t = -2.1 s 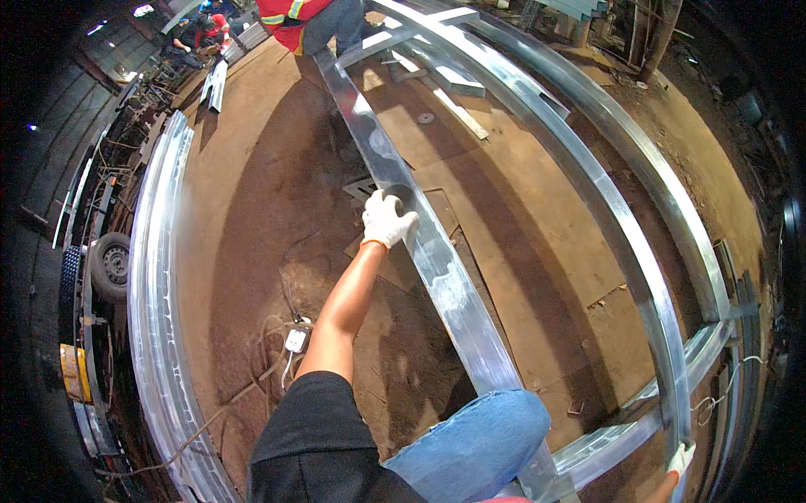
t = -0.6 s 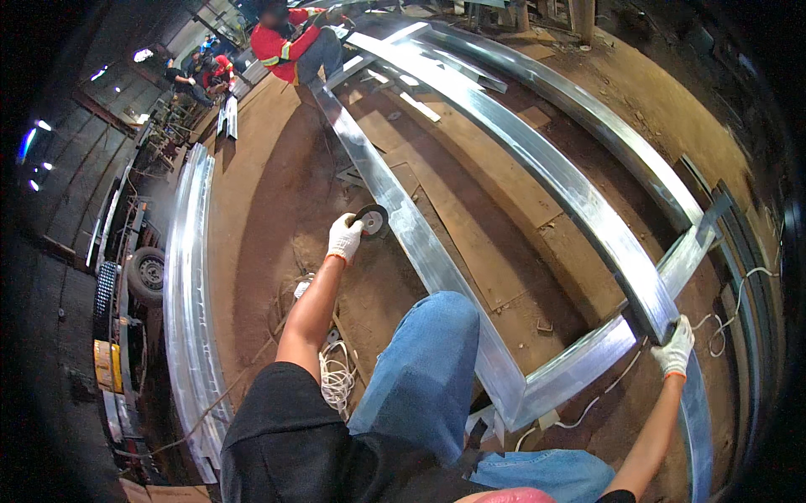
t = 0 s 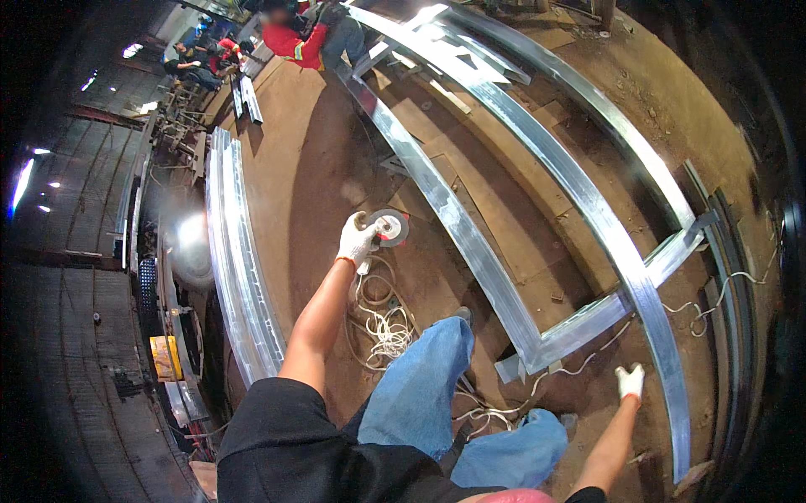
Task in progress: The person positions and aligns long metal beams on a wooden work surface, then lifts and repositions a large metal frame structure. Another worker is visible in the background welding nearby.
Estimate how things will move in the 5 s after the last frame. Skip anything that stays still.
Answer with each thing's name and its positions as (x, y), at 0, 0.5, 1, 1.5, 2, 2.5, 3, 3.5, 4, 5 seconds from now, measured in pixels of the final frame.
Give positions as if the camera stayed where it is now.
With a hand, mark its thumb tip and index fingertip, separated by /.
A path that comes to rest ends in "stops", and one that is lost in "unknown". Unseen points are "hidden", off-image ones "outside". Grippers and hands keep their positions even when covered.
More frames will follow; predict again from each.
round grinding disc: (389, 228) (326, 167) (336, 107) (340, 76) hidden hidden hidden hidden hidden hidden
left hand: (377, 225)/(368, 215) (314, 172)/(318, 169) (341, 118)/(336, 109) (343, 97)/(344, 98) (430, 189)/(420, 192) (380, 273)/(369, 290) (494, 242)/(463, 255) (417, 404)/(404, 416) (558, 416)/(542, 432) (649, 399)/(636, 391)
right hand: (617, 370)/(634, 363) (562, 482)/(577, 483) outside outside outside (533, 496)/(522, 498) outside outside outside (642, 488)/(644, 479)

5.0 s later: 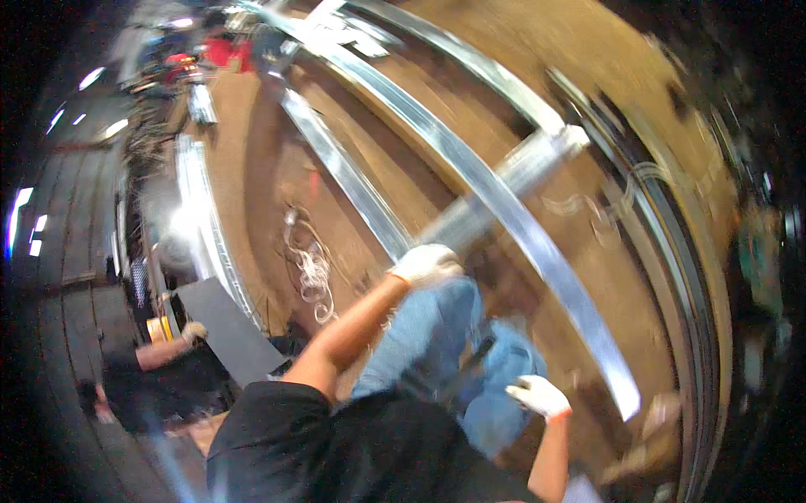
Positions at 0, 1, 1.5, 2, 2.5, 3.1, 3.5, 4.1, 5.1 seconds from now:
long shiny metal beam: (453, 151) (439, 129) (453, 144) (450, 141) (451, 139) (456, 145) (453, 140) (440, 131) (441, 134)
left hand: (459, 272)/(453, 268) (521, 245)/(534, 226) (526, 237)/(533, 223) (526, 236)/(531, 223) (529, 238)/(532, 225) (534, 238)/(533, 226) stops
right hand: (509, 389)/(520, 383) (530, 267)/(554, 233) (526, 262)/(549, 228) (532, 246)/(549, 240) stops

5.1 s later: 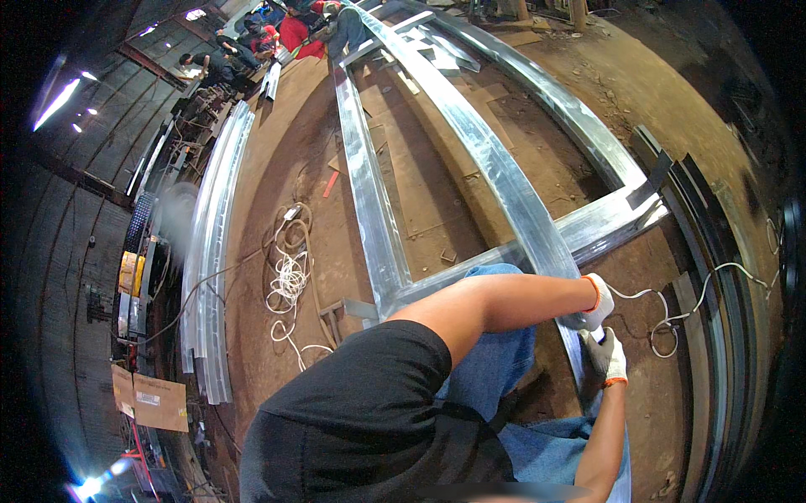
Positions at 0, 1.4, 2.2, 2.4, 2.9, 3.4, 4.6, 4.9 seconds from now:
long shiny metal beam: (497, 170) (512, 189) (512, 183) (514, 183) (513, 184) (515, 187) (519, 193) (520, 194)

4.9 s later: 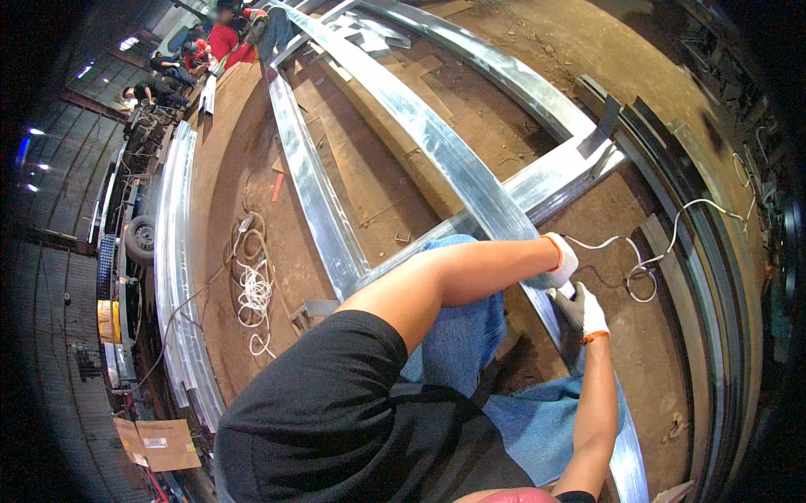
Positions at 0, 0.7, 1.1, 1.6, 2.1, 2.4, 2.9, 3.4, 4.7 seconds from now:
left hand: (555, 282)/(552, 274) (551, 280)/(549, 274) (547, 286)/(550, 275) (532, 280)/(548, 262) (526, 284)/(550, 262) (534, 276)/(550, 262) (532, 280)/(549, 262) (528, 280)/(546, 265) (526, 282)/(543, 268)
right hand: (551, 293)/(574, 292) (551, 292)/(572, 292) (548, 296)/(574, 286) (533, 318)/(572, 271) stops

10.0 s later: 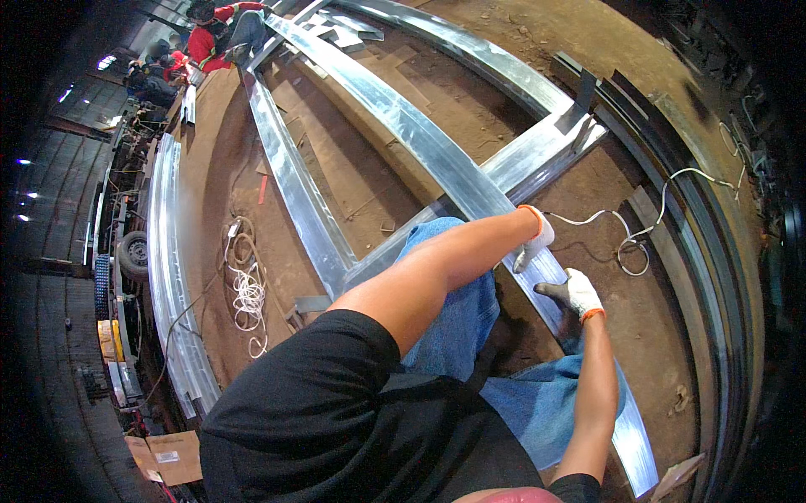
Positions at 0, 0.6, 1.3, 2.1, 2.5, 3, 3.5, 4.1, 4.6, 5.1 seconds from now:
long shiny metal beam: (441, 153) (443, 156) (460, 134) (450, 134) (446, 136) (457, 126) (458, 130) stops
left hand: (512, 268)/(528, 248) (520, 265)/(537, 244) (548, 249)/(571, 229) (540, 252)/(557, 241) (535, 256)/(552, 250) (550, 244)/(565, 240) stops
right hand: (537, 290)/(562, 280) (539, 283)/(571, 278) (597, 265)/(600, 253) (570, 284)/(585, 259) (562, 292)/(579, 265) (572, 279)/(592, 254) stops

